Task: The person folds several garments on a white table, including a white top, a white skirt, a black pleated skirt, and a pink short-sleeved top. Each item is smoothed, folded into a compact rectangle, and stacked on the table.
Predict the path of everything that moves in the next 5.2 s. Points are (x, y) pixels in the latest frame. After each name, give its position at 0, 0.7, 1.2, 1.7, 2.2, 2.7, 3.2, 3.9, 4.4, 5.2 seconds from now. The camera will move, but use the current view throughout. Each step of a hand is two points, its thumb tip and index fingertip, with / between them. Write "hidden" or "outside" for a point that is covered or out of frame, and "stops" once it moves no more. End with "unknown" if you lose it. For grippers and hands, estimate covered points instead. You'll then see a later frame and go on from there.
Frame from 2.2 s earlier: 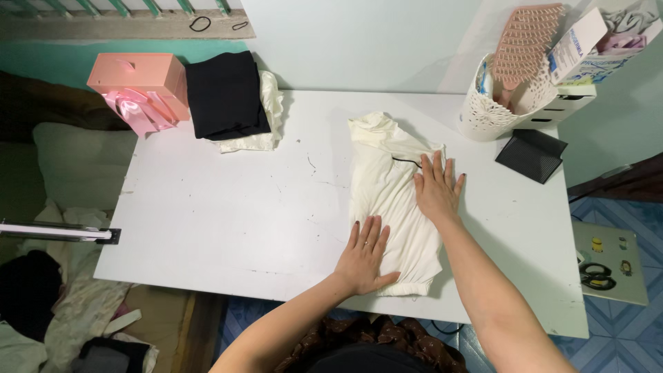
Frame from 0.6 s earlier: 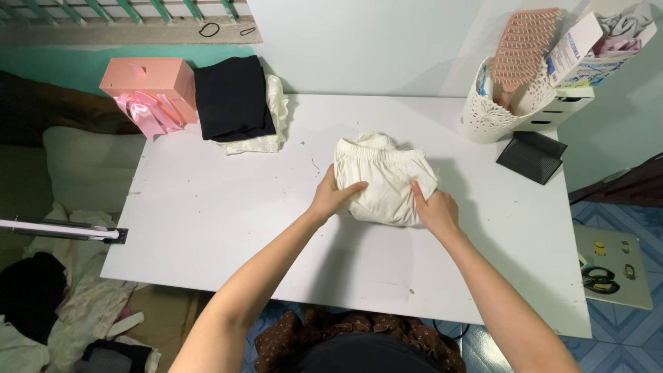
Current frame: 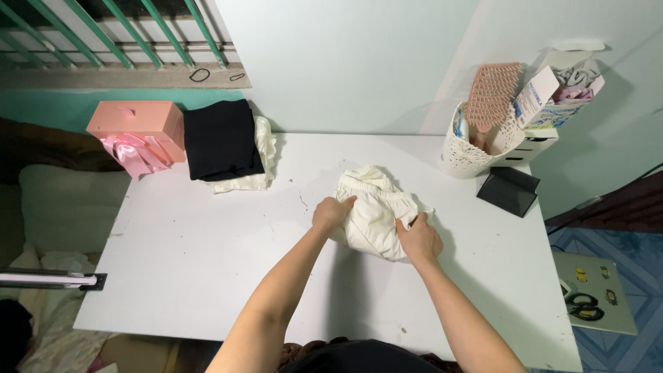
white garment with black stripe: (377, 214) (359, 203) (356, 242) (335, 247) (332, 238) (329, 186) (329, 159) (346, 144) stops
left hand: (355, 200)/(338, 214) (347, 180)/(355, 188) (324, 214)/(337, 213) (315, 236)/(313, 234) (321, 230)/(334, 228) (292, 185)/(311, 183) (302, 179)/(311, 173) (291, 196)/(297, 198) (146, 319)/(149, 322) outside
right hand: (397, 223)/(415, 225) (375, 222)/(376, 190) (372, 224)/(360, 228) (340, 266)/(361, 226) (347, 259)/(383, 227) (363, 201)/(358, 196) (360, 162)/(354, 159) (301, 191)/(312, 174) (127, 337)/(130, 331) outside

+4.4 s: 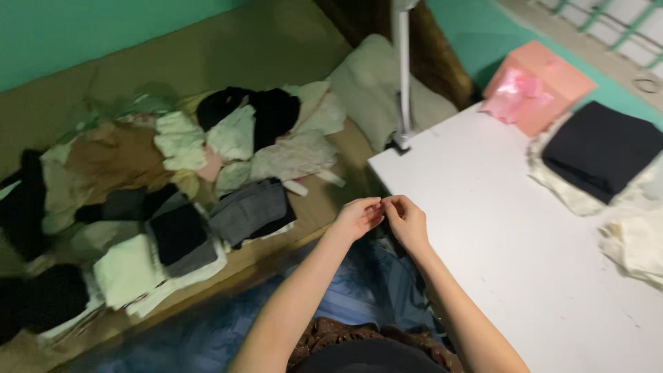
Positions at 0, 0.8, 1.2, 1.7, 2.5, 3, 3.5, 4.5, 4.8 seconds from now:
cream puff-sleeve top: (181, 140) (181, 140) (181, 140) (197, 152) (226, 141) (370, 183) (616, 325) (593, 321) (635, 337)
left hand: (377, 199)/(375, 203) (235, 210)/(233, 213) (208, 227)/(214, 227) (211, 257)/(214, 259) (210, 163)/(197, 153) (343, 154)/(346, 152) (589, 266)/(578, 258) (511, 271)/(512, 251) (522, 247)/(503, 225)
right hand: (389, 204)/(387, 201) (263, 183)/(265, 180) (229, 177)/(222, 163) (216, 188)/(216, 185) (253, 98)/(246, 103) (462, 179)/(459, 152) outside (632, 331)/(629, 336) outside

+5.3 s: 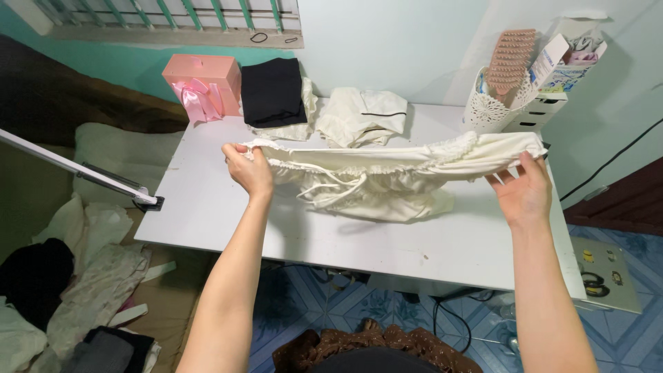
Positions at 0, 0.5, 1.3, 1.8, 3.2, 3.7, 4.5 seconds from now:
cream puff-sleeve top: (383, 178) (354, 226) (358, 233) (368, 211) (362, 208) (357, 215) (356, 211)
left hand: (255, 145)/(240, 146) (241, 169)/(250, 177) (262, 127)/(266, 129) (287, 157)/(285, 155) (310, 166)/(305, 149) (275, 159)/(264, 161) (301, 149)/(290, 152)
right hand: (526, 155)/(523, 139) (469, 204)/(481, 178) (515, 169)/(522, 143) (476, 145)/(475, 141) (404, 167)/(415, 152) (437, 158)/(445, 156) (361, 201)/(356, 184)

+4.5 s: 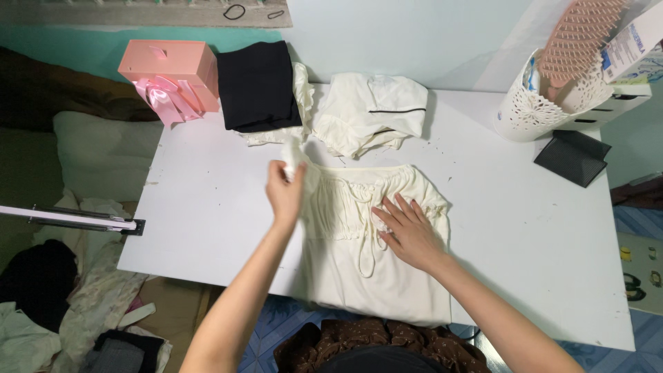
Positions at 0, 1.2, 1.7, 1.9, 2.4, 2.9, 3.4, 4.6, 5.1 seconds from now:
cream puff-sleeve top: (373, 240) (375, 238) (380, 210) (381, 197) (382, 213) (382, 213) (378, 215) (377, 223) (378, 227)
left hand: (301, 166)/(288, 170) (329, 182)/(313, 167) (332, 150)/(322, 141) (334, 155)/(327, 141) (333, 223)/(326, 203) (366, 199)/(349, 164) (331, 196)/(323, 162) (320, 244)/(316, 228) (351, 223)/(339, 199)
right hand: (380, 232)/(373, 208) (408, 180)/(422, 162) (427, 148)/(427, 140) (431, 156)/(434, 139) (425, 223)/(429, 210) (397, 202)/(406, 167) (411, 194)/(412, 155) (439, 261)/(433, 237) (408, 230)/(411, 200)

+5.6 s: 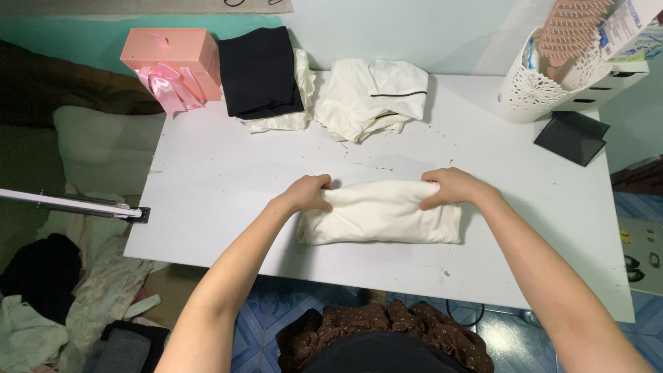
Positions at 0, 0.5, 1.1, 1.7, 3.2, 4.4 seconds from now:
cream puff-sleeve top: (380, 211) (377, 199) (374, 200) (379, 198) (415, 184) (399, 102)
left hand: (329, 209)/(329, 187) (329, 224)/(334, 206) (321, 205)/(320, 195) (320, 186)/(301, 180) (459, 211)/(449, 184) (371, 89)/(350, 93)
right hand: (423, 211)/(424, 194) (433, 220)/(424, 202) (413, 204)/(428, 202) (421, 172)/(438, 175) (447, 173)/(451, 175) (429, 93)/(426, 90)

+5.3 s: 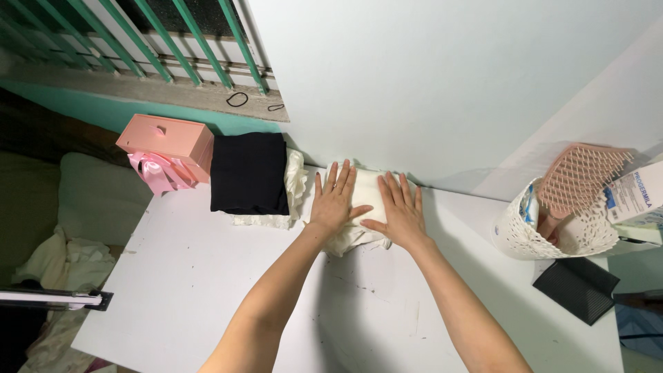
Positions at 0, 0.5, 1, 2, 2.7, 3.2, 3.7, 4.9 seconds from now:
bunch of white and black garments: (17, 329) (17, 329) (17, 329) (17, 329) (17, 329) (39, 345) outside outside
left hand: (372, 209)/(352, 167) (372, 216)/(352, 170) (347, 235)/(332, 197) outside outside outside outside outside/(182, 372)
right hand: (361, 225)/(382, 179) (373, 226)/(393, 172) (375, 233)/(381, 204) outside outside/(34, 352) (46, 372)/(46, 348) outside outside

